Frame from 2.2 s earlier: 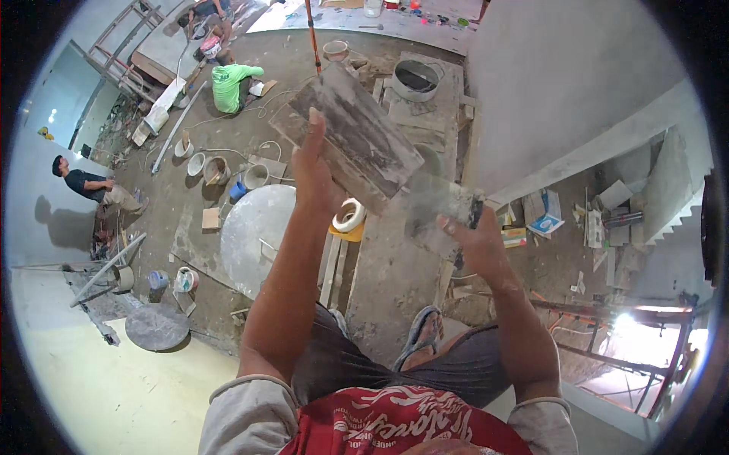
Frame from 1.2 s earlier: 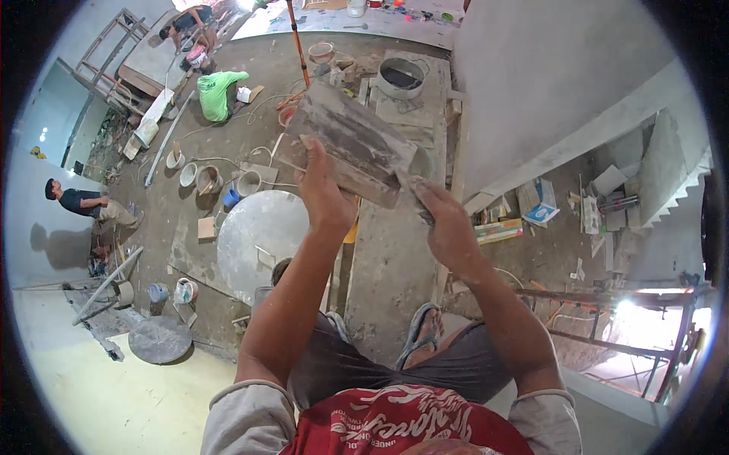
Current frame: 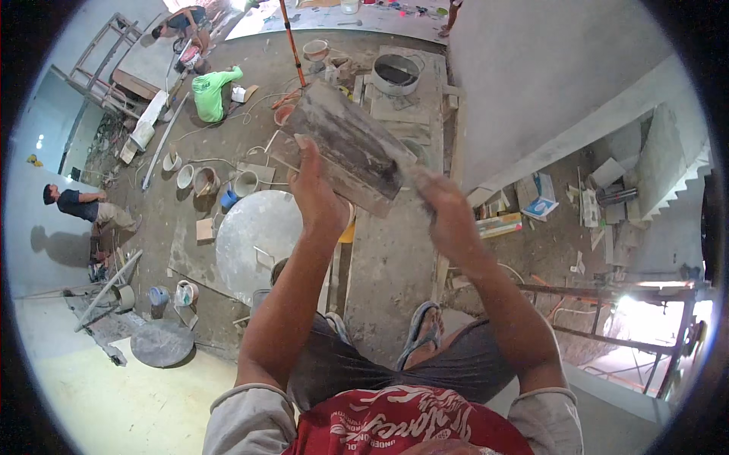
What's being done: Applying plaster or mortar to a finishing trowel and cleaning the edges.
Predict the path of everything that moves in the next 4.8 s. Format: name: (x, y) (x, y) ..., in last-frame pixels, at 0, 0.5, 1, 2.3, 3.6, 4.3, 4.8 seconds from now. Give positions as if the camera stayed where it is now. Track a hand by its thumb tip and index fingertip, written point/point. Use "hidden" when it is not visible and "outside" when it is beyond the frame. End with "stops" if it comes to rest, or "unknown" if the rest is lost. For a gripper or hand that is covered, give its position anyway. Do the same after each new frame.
steel finishing trowel with wooden handle: (344, 144) (348, 146) (349, 147) (366, 190) (435, 197) (428, 198) (436, 208)
wide scraper with black grip: (418, 185) (415, 185) (392, 204) (356, 267) (430, 161) (424, 157) (412, 164)
left hand: (306, 135)/(318, 127) (311, 136)/(323, 129) (316, 139)/(327, 132) (363, 171)/(390, 178) (420, 212)/(414, 188) (413, 216)/(417, 161) (416, 219)/(421, 166)
right hand: (428, 204)/(409, 176) (428, 199)/(411, 171) (416, 208)/(399, 182) (382, 268)/(357, 244) (443, 169)/(433, 170) (428, 190)/(426, 189) (424, 192)/(424, 186)

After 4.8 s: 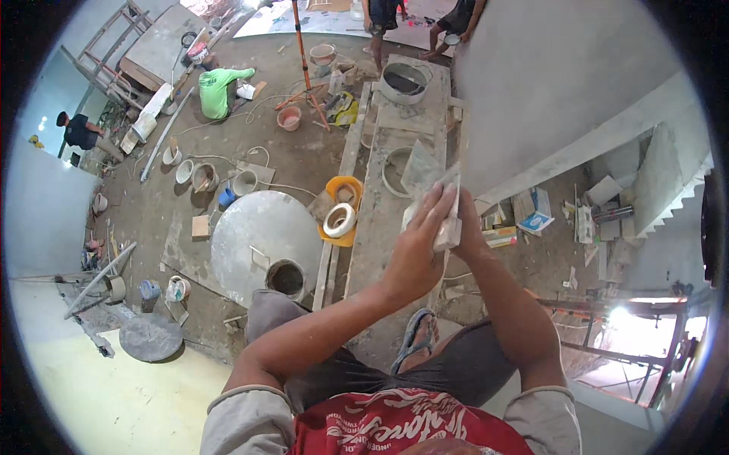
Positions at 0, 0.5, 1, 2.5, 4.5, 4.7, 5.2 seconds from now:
steel finishing trowel with wooden handle: (444, 214) (379, 181) (374, 228) (396, 245) (395, 253) stops
wide scraper with black grip: (423, 171) (446, 174) (412, 179) (422, 266) (416, 273) (419, 271) (422, 270)
left hand: (424, 224)/(433, 172) (366, 150)/(381, 157) (384, 190)/(415, 202) (387, 251)/(383, 231) (384, 256)/(379, 239) stops
right hand: (433, 198)/(432, 192) (456, 195)/(456, 176) (425, 212)/(413, 187) (441, 268)/(433, 264) (437, 271)/(434, 269) stops

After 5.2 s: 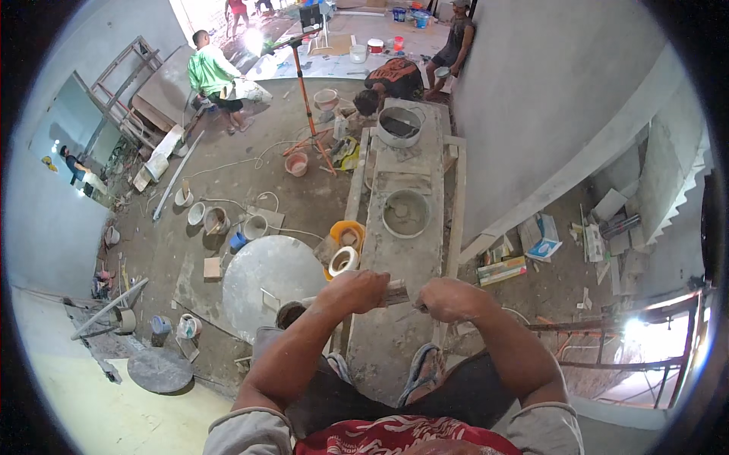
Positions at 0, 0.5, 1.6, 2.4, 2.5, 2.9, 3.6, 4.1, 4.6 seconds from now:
steel finishing trowel with wooden handle: (394, 292) (393, 294) (394, 294) (395, 294) (394, 294) (393, 294) (393, 295) (369, 277) hidden
left hand: (376, 292)/(375, 284) (376, 292)/(375, 284) (377, 292)/(375, 286) (383, 304)/(379, 284) (383, 305)/(378, 285) (381, 309)/(377, 286) (379, 307)/(375, 285) (360, 282)/(365, 264) (309, 281)/(306, 256)
right hand: (433, 306)/(429, 306) (431, 307)/(427, 306) (434, 307)/(428, 305) (435, 306)/(431, 304) (434, 306)/(430, 304) (434, 305)/(428, 304) (429, 302)/(421, 301) (403, 291)/(399, 290) (385, 301)/(378, 299)

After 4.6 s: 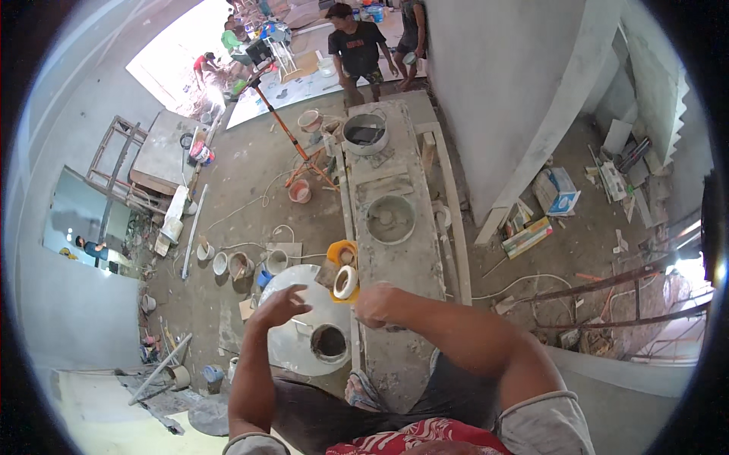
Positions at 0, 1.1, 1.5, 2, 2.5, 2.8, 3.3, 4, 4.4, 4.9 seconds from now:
steel finishing trowel with wooden handle: hidden hidden hidden (384, 317) (386, 319) (382, 319) (374, 325) (362, 326) stops
left hand: (307, 310)/(302, 287) (246, 353)/(239, 348) (348, 307)/(336, 256) (354, 329)/(347, 278) (310, 321)/(292, 316) (351, 330)/(349, 288) (349, 335)/(357, 295) (355, 336)/(357, 312) (358, 333)/(355, 316) (354, 333)/(346, 317)
right hand: (377, 314)/(372, 314) (377, 311)/(372, 311) (376, 311)/(373, 308) (402, 315)/(399, 313) (408, 316)/(407, 313) (404, 315)/(403, 312) (398, 320)/(396, 319) (381, 322)/(385, 321) (386, 316)/(388, 315) (385, 316)/(387, 314)

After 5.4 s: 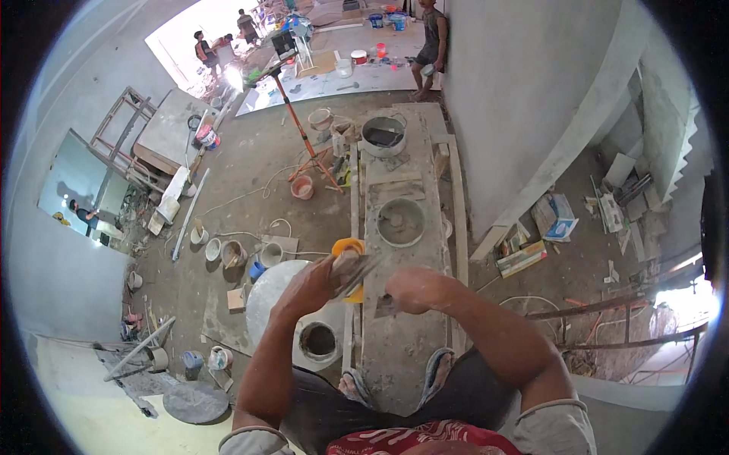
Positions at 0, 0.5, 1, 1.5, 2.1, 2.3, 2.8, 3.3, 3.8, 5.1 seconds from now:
steel finishing trowel with wooden handle: (353, 273) (337, 247) (324, 250) (345, 246) (351, 249) (347, 248) (349, 248) (347, 247) (346, 262) (356, 256)
wide scraper with black grip: (387, 305) (388, 296) (387, 296) (391, 296) (391, 293) (389, 294) (386, 269) (386, 243) (389, 235) (387, 254)
left hand: (345, 277)/(337, 261) (339, 245)/(329, 241) (326, 238)/(318, 231) (350, 250)/(333, 241) (352, 252)/(342, 244) (348, 252)/(339, 243) (351, 253)/(344, 243) (351, 248)/(344, 241) (337, 238)/(340, 244) (361, 253)/(360, 246)
right hand: (405, 297)/(406, 295) (398, 289)/(388, 272) (394, 290)/(385, 276) (400, 290)/(391, 273) (396, 292)/(391, 276) (396, 293)/(391, 277) (392, 271)/(397, 259) (385, 258)/(394, 244) (388, 236)/(401, 226) (384, 256)/(384, 238)

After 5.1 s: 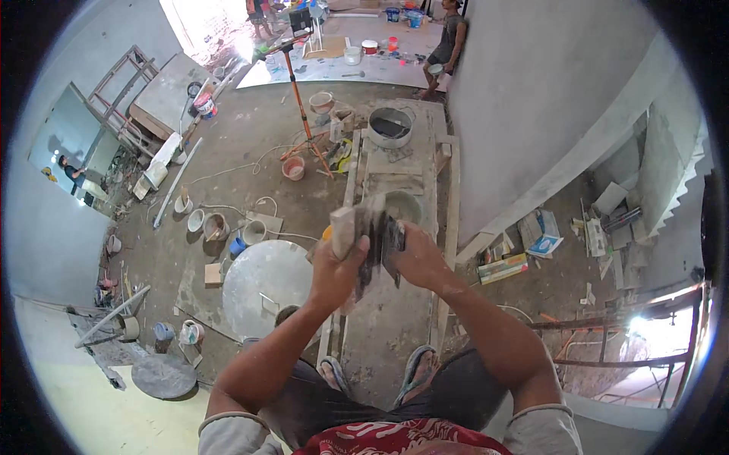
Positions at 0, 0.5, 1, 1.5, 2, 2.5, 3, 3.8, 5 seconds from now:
steel finishing trowel with wooden handle: (360, 241) (367, 241) (376, 240) (343, 246) (353, 262) (355, 270) (349, 270) (352, 262) (347, 257)
wide scraper with black grip: (391, 243) (387, 232) (393, 238) (399, 225) (378, 239) (380, 236) stops
left hand: (367, 239)/(364, 231) (384, 260)/(373, 227) (385, 280)/(383, 240) (341, 236)/(342, 226) (352, 232)/(359, 234) (355, 242)/(350, 234) (355, 239)/(349, 231) (361, 238)/(353, 228) (351, 235)/(341, 225)
right hand: (388, 244)/(389, 227) (387, 237)/(386, 215) (386, 236)/(382, 225) (405, 232)/(407, 213) (391, 241)/(399, 209) (388, 237)/(404, 204) (388, 236)/(407, 202) (393, 231)/(416, 199) (390, 232)/(414, 198)

